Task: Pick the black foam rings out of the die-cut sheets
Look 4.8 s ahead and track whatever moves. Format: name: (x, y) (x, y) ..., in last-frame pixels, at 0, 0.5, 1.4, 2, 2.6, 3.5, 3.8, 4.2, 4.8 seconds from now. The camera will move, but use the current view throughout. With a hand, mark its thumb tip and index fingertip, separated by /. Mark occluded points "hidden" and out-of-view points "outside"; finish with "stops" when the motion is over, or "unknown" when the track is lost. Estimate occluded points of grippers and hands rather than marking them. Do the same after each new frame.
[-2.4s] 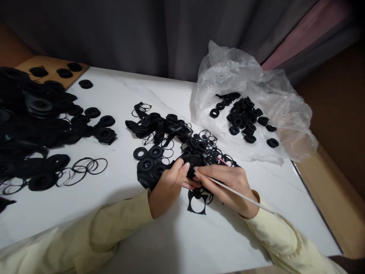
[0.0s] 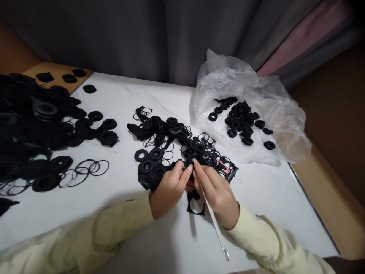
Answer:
white craft knife: (211, 212) (211, 211) (234, 180) (247, 162) (241, 156) (234, 144) (232, 135) (240, 141) (225, 174)
black foam four-ring sheet: (190, 166) (191, 167) (194, 171) (193, 171) (194, 159) (190, 153) (185, 152) (168, 164) (191, 158)
left hand: (191, 169)/(186, 180) (191, 170)/(185, 179) (194, 172)/(183, 181) (195, 162)/(170, 184) (196, 144)/(187, 156) (182, 143)/(189, 153) (182, 145)/(186, 150) (173, 135)/(182, 148) (195, 135)/(209, 169)
right hand: (196, 179)/(194, 158) (198, 178)/(197, 160) (224, 155)/(222, 141) (216, 155)/(217, 154) (215, 155)/(214, 156) (211, 138)/(210, 140) (203, 134)/(199, 134) (210, 138)/(208, 138) (204, 147)/(201, 140)

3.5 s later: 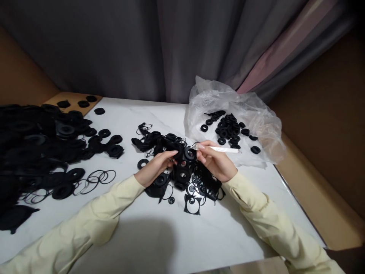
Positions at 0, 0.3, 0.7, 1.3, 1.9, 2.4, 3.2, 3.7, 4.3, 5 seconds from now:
white craft knife: (217, 149) (211, 142) (219, 146) (210, 172) (221, 162) (210, 182) (224, 171) (236, 172) (229, 184) (228, 189)
black foam four-ring sheet: (185, 159) (180, 158) (167, 169) (185, 162) (191, 168) hidden hidden hidden hidden hidden
black foam die-cut sheet with pointed edges: (158, 183) (158, 183) (158, 183) (158, 183) (161, 186) (158, 190) (185, 188) (193, 175) (188, 175) (188, 173)
left hand: (178, 152)/(184, 159) (178, 153)/(181, 157) (170, 145)/(178, 155) (187, 144)/(199, 170) (155, 171)/(146, 178) (156, 179)/(155, 174) (191, 193)/(189, 181) (194, 176)/(196, 160) (193, 177)/(195, 163) (191, 175)/(196, 164)
right hand: (200, 146)/(200, 147) (191, 142)/(188, 143) (198, 145)/(197, 146) (193, 152)/(191, 147) (202, 148)/(200, 148) (184, 172)/(182, 171) (201, 166)/(203, 172) (206, 165)/(205, 167) (199, 174)/(201, 185) (199, 175)/(200, 186)

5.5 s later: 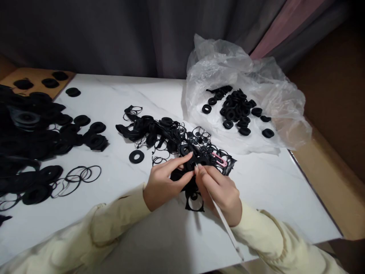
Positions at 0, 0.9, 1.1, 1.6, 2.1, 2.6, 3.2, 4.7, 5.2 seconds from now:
white craft knife: (220, 214) (220, 204) (220, 201) (222, 191) (221, 198) (223, 200) (234, 206) (236, 178) (231, 186)
left hand: (190, 169)/(194, 155) (191, 170)/(193, 156) (191, 170)/(194, 156) (190, 171)/(194, 158) (191, 169)/(194, 157) (189, 167)/(188, 153) (189, 167)/(187, 151) (190, 170)/(196, 157) (190, 170)/(197, 158)
right hand: (199, 179)/(194, 171) (202, 169)/(198, 174) (202, 167)/(198, 170) (199, 163)/(197, 154) (201, 162)/(198, 155) (204, 163)/(200, 156) (205, 173)/(200, 179) (200, 173)/(202, 177) (199, 175)/(198, 181)

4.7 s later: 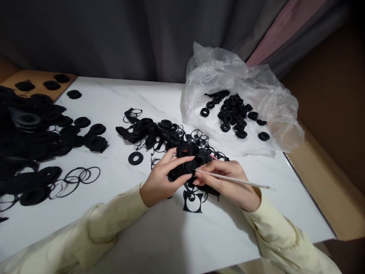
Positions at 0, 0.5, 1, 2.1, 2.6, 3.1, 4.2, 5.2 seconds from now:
white craft knife: (233, 179) (228, 187) (215, 209) (223, 195) (218, 204) (235, 197) (247, 168) (237, 190)
left hand: (189, 171)/(195, 159) (188, 172)/(196, 160) (187, 169)/(193, 156) (185, 172)/(194, 160) (185, 170)/(192, 157) (185, 168)/(190, 155) (188, 180)/(194, 158) (190, 178)/(200, 163)
right hand: (198, 174)/(200, 178) (197, 176)/(196, 182) (197, 182)/(189, 174) (197, 169)/(194, 161) (198, 168)/(195, 163) (202, 172)/(199, 176) (216, 157)/(210, 149) (200, 183)/(196, 191)

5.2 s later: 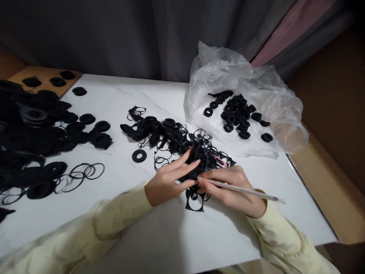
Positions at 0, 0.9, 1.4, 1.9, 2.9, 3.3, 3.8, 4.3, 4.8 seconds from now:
white craft knife: (241, 190) (220, 214) (216, 216) (213, 217) (217, 205) (218, 203) (228, 217) (256, 190) (244, 171)
left hand: (193, 176)/(203, 162) (190, 176)/(191, 182) (190, 173)/(196, 157) (190, 174)/(195, 157) (193, 175)/(198, 157) (195, 175)/(198, 158) (192, 172)/(195, 157) (190, 172)/(196, 159) (184, 166)/(192, 158)
right hand: (203, 181)/(199, 189) (201, 184)/(193, 183) (202, 183)/(194, 172) (197, 180)/(195, 165) (202, 171)/(200, 154) (205, 168)/(203, 153) (204, 180)/(200, 170) (222, 165)/(216, 164) (219, 160)/(212, 157)

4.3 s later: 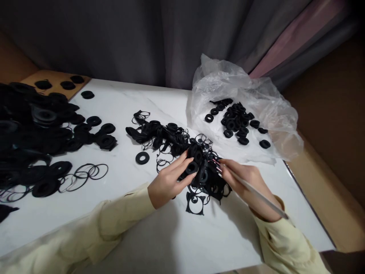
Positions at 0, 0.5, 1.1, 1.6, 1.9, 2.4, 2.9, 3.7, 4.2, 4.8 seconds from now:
white craft knife: (255, 193) (244, 175) (246, 172) (246, 174) (245, 175) (241, 175) (236, 176) (237, 179) (234, 177) (234, 179)
black foam die-cut sheet with pointed edges: (192, 163) (195, 163) (187, 158) (148, 180) (150, 175) (109, 211) stops
bunch of black foam scraps: (150, 133) (150, 133) (150, 133) (150, 133) (150, 133) (150, 133) (157, 131) (163, 149) (130, 141) (128, 141)
left hand: (192, 175)/(198, 162) (187, 169)/(195, 161) (182, 149)/(177, 139) (139, 166)/(132, 165) (139, 164)/(138, 163) (134, 150)/(149, 153) (158, 130)/(162, 125) (163, 165)/(165, 138) (130, 137)/(137, 132) (188, 180)/(188, 159)
right hand: (224, 168)/(218, 167) (221, 164)/(213, 161) (224, 158)/(218, 148) (222, 159)/(218, 152) (222, 158)/(218, 151) (222, 158)/(217, 151) (221, 159)/(215, 150) (218, 160)/(213, 154) stops

